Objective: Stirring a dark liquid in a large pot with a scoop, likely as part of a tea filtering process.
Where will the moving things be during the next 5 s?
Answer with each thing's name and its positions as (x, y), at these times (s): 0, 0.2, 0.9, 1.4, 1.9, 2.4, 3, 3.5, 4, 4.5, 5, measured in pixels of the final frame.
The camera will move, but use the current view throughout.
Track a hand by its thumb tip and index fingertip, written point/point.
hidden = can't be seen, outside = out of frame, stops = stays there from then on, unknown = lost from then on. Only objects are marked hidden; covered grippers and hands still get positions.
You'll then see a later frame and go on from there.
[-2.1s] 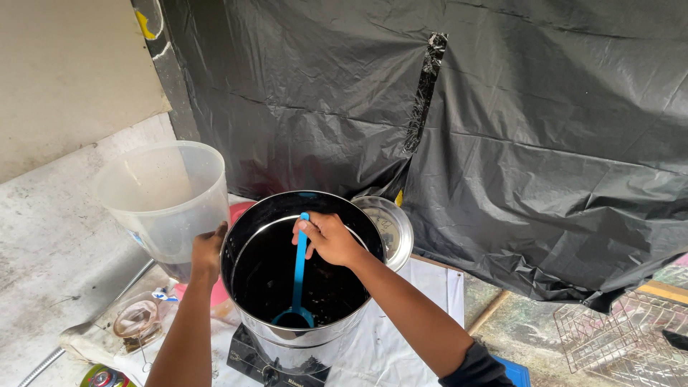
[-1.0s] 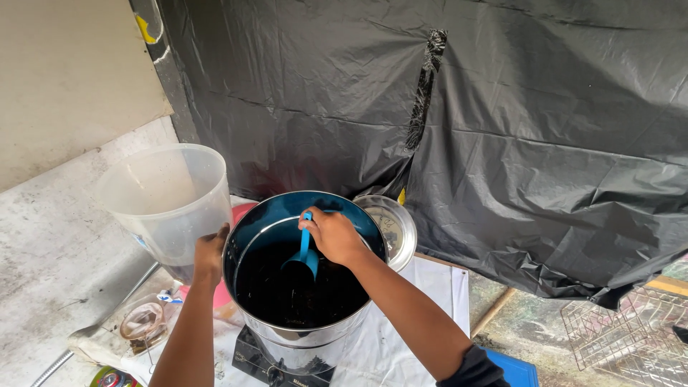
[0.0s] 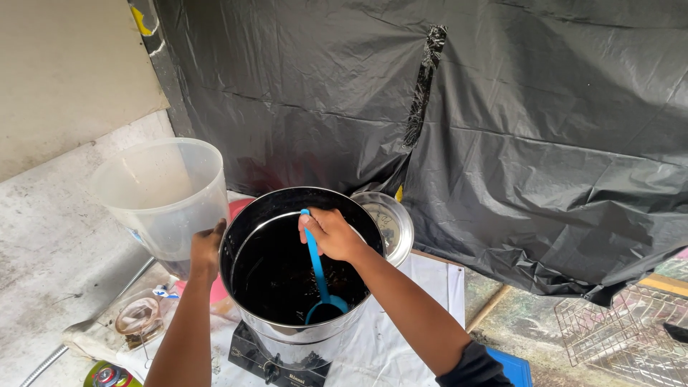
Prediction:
blue plastic scoop: (321, 284) (305, 281) (287, 253) (310, 251) (327, 276) (302, 286) (284, 259) (308, 251) (331, 272) (319, 281) (289, 280)
right hand: (304, 215)/(301, 235) (309, 209)/(300, 227) (298, 215)/(292, 217) (294, 222)/(298, 226) (296, 223)/(302, 239) (300, 219)/(292, 234) (299, 218)/(294, 220) (299, 219)/(302, 219) (299, 223)/(308, 227) (303, 214)/(301, 231) (302, 212)/(294, 223)

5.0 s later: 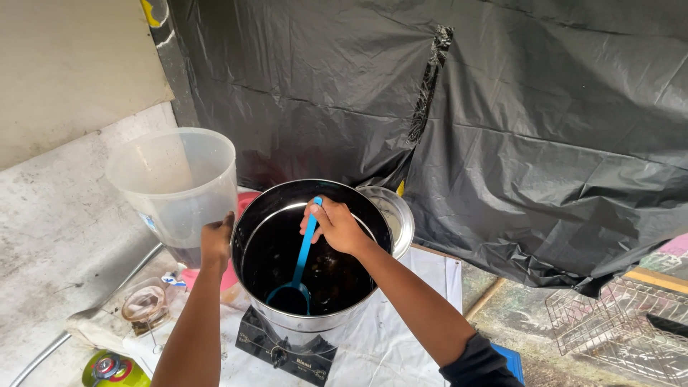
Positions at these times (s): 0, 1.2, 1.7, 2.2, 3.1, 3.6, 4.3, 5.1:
blue plastic scoop: (299, 271) (331, 249) (342, 250) (340, 245) (338, 244) (315, 249) (311, 230) (327, 253)
left hand: (230, 216)/(235, 228) (226, 214)/(233, 228) (228, 200)/(225, 214) (226, 184)/(223, 202) (226, 202)/(230, 220) (231, 205)/(232, 220) stops
right hand: (312, 204)/(304, 215) (317, 197)/(319, 208) (320, 193)/(323, 206) (316, 194)/(323, 205) (317, 191)/(319, 204) (317, 187)/(311, 199) (324, 177)/(317, 188) (317, 187)/(313, 203)

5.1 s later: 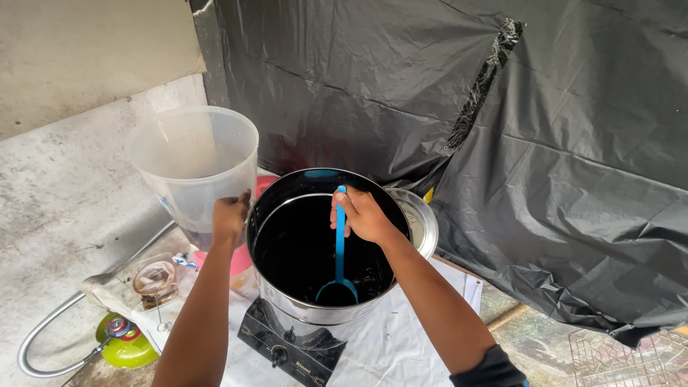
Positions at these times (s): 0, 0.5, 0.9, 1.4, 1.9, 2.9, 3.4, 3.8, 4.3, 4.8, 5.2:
blue plastic scoop: (340, 264) (322, 247) (335, 232) (346, 248) (348, 261) (322, 238) (339, 236) (348, 252) (337, 265) (318, 245) (329, 232)
left hand: (246, 194)/(247, 208) (248, 195)/(254, 215) (253, 192)/(253, 220) (251, 198)/(251, 215) (252, 189)/(244, 217) (256, 197)/(242, 212) (250, 192)/(254, 214) (253, 198)/(253, 216) (256, 197)/(256, 217) (257, 197)/(258, 218) (253, 190)/(241, 216)
right hand: (338, 191)/(332, 208) (348, 184)/(336, 197) (355, 185)/(346, 196) (347, 192)/(341, 207) (339, 192)/(340, 199) (351, 184)/(347, 189) (350, 186)/(347, 192) (344, 193)/(339, 198) (343, 194)/(338, 200) (348, 185)/(345, 191) (350, 186)/(349, 189)

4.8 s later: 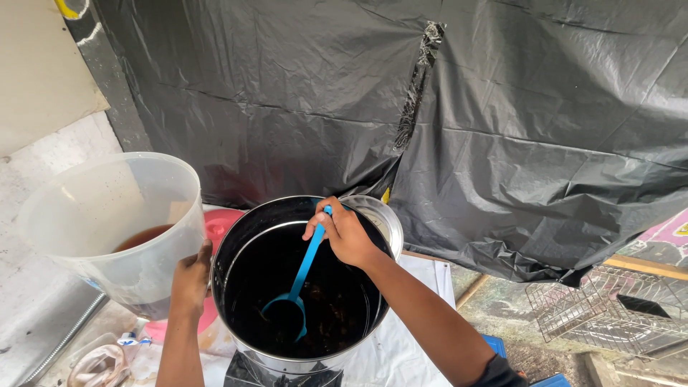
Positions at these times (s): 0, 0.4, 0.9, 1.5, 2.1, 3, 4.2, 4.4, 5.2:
blue plastic scoop: (299, 284) (307, 265) (329, 274) (329, 298) (302, 280) (293, 267) (319, 247) (317, 255) (237, 160)
left hand: (212, 243)/(218, 264) (207, 238)/(200, 270) (208, 237)/(208, 269) (213, 241)/(220, 261) (216, 242)/(220, 259) (210, 239)/(221, 257) (189, 286)/(190, 290) (189, 305)/(185, 303) (60, 372)/outside
right hand: (316, 212)/(314, 219) (317, 213)/(316, 214) (317, 215)/(315, 219) (316, 218)/(310, 230) (312, 227)/(311, 227) (291, 310)/(285, 298) (385, 227)/(378, 220) (373, 219)/(367, 218) (296, 95)/(298, 94)

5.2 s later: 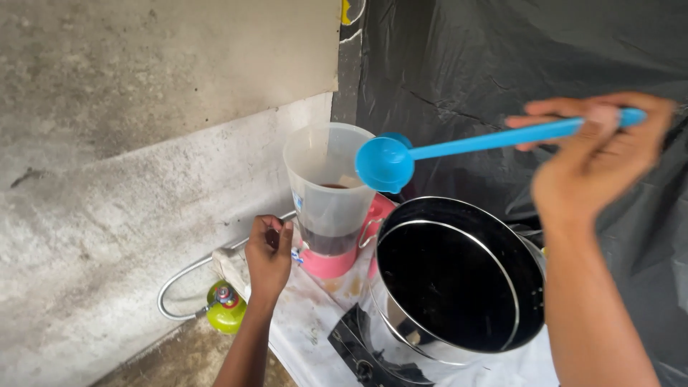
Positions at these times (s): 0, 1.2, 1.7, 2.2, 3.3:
blue plastic scoop: (462, 146) (299, 209) (352, 175) stops
cloth tea strainer with wire handle: (276, 245) (276, 245) (276, 245) (272, 238) (264, 225)
left hand: (287, 224)/(281, 232) (273, 179)/(274, 153) (243, 193)/(255, 188) (270, 256)/(270, 255) (261, 255)/(263, 258)
right hand: (608, 102)/(596, 104) (283, 177)/(290, 174) (278, 185)/(287, 189) (274, 241)/(278, 242) (265, 250)/(266, 255)

